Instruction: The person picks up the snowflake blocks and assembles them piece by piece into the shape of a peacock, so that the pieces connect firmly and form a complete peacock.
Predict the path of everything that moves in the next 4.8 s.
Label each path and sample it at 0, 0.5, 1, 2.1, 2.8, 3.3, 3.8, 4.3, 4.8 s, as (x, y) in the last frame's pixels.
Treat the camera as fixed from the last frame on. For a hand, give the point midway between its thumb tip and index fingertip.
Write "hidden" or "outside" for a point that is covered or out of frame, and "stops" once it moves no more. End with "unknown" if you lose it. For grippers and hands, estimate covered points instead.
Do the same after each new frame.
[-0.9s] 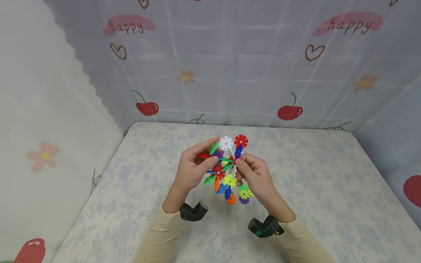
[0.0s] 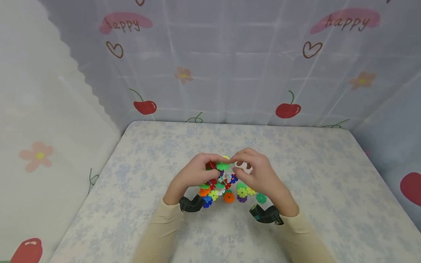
multicolored snowflake block peacock assembly: (218, 183) (221, 185) (224, 190) (221, 193) (220, 192) (220, 185) (220, 159) (222, 158) (225, 159)
light green snowflake block: (223, 167) (229, 164) (229, 174) (224, 178) (224, 176) (222, 169) (205, 144) (207, 147) (212, 148)
left hand: (225, 167) (226, 166) (229, 171) (227, 171) (226, 169) (224, 169) (209, 144) (212, 147) (218, 147)
right hand: (235, 166) (233, 167) (234, 173) (227, 177) (227, 177) (225, 163) (228, 155) (232, 155) (227, 159)

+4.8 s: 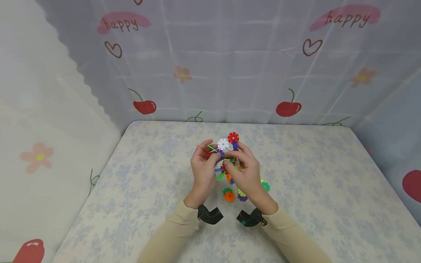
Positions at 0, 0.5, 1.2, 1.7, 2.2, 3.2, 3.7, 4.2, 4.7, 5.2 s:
multicolored snowflake block peacock assembly: (225, 159) (230, 158) (233, 160) (236, 162) (238, 165) (237, 169) (236, 171) (234, 170) stops
light green snowflake block: (212, 148) (217, 149) (220, 149) (223, 151) (228, 158) (224, 155) (224, 161) (223, 161) (223, 161) (220, 155)
left hand: (218, 146) (216, 143) (221, 146) (223, 149) (229, 156) (224, 153) (223, 159) (223, 160) (222, 159) (220, 153)
right hand: (227, 158) (231, 157) (235, 160) (237, 160) (236, 161) (234, 168) (233, 171) (231, 170) (229, 170) (231, 166)

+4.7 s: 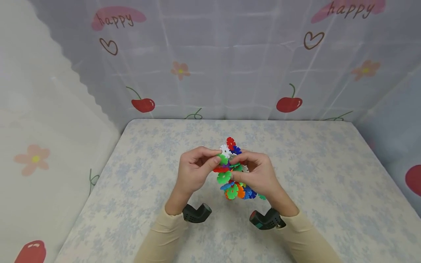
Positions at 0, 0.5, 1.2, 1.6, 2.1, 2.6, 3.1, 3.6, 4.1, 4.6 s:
multicolored snowflake block peacock assembly: (234, 169) (234, 166) (237, 161) (236, 159) (229, 161) (226, 186) (225, 184) (226, 149) (215, 156) (216, 158)
light green snowflake block: (223, 159) (219, 153) (222, 148) (223, 147) (216, 144) (230, 162) (229, 165) (246, 144) (235, 153) (234, 155)
left hand: (221, 157) (220, 151) (223, 145) (232, 149) (222, 145) (230, 166) (230, 156) unknown
right hand: (229, 168) (231, 164) (237, 156) (235, 155) (233, 158) (233, 164) (232, 165) (247, 144) (236, 155) (234, 157)

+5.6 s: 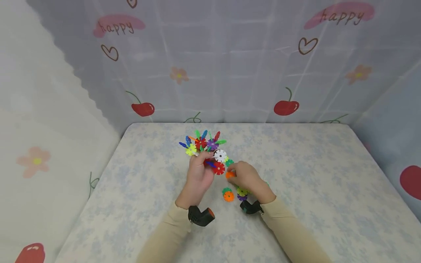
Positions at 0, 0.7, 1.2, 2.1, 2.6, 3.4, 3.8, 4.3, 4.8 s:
multicolored snowflake block peacock assembly: (205, 150) (213, 154) (208, 153) (204, 154) (199, 149) (203, 151) (209, 154) (209, 155) (212, 156)
light green snowflake block: (222, 142) (231, 151) (226, 148) (224, 148) (217, 141) (221, 146) (228, 151) (228, 155) (229, 156)
orange snowflake block: (231, 175) (237, 157) (235, 156) (228, 160) (225, 151) (227, 157) (231, 164) (231, 168) (231, 170)
orange snowflake block: (228, 197) (228, 197) (228, 197) (228, 197) (228, 194) (238, 151) (234, 156) (232, 160) (231, 164)
left hand: (211, 149) (221, 149) (214, 146) (209, 146) (202, 143) (208, 144) (215, 147) (214, 149) (216, 151)
right hand: (230, 177) (240, 159) (237, 160) (228, 160) (228, 196) (239, 153) (236, 159) (235, 163) (233, 166)

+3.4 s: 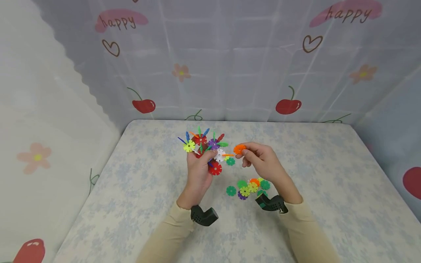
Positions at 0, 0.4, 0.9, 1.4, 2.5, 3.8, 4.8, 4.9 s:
multicolored snowflake block peacock assembly: (205, 149) (210, 152) (211, 153) (213, 154) (206, 148) (201, 150) (201, 145) (201, 145)
light green snowflake block: (223, 145) (230, 149) (230, 153) (231, 154) (222, 141) (218, 143) (206, 130) (207, 130)
orange snowflake block: (228, 156) (233, 162) (233, 167) (233, 169) (229, 152) (224, 151) (218, 132) (219, 133)
orange snowflake block: (239, 150) (235, 154) (233, 159) (232, 162) (226, 145) (220, 146) (212, 130) (214, 131)
dark green snowflake block: (230, 161) (230, 161) (230, 161) hidden (232, 169) (224, 157) (223, 138) (223, 138)
left hand: (210, 142) (216, 146) (215, 147) (218, 149) (210, 143) (205, 145) (211, 143) (211, 143)
right hand: (241, 152) (238, 158) (237, 162) (235, 164) (233, 170) (228, 160) (243, 183) (244, 188)

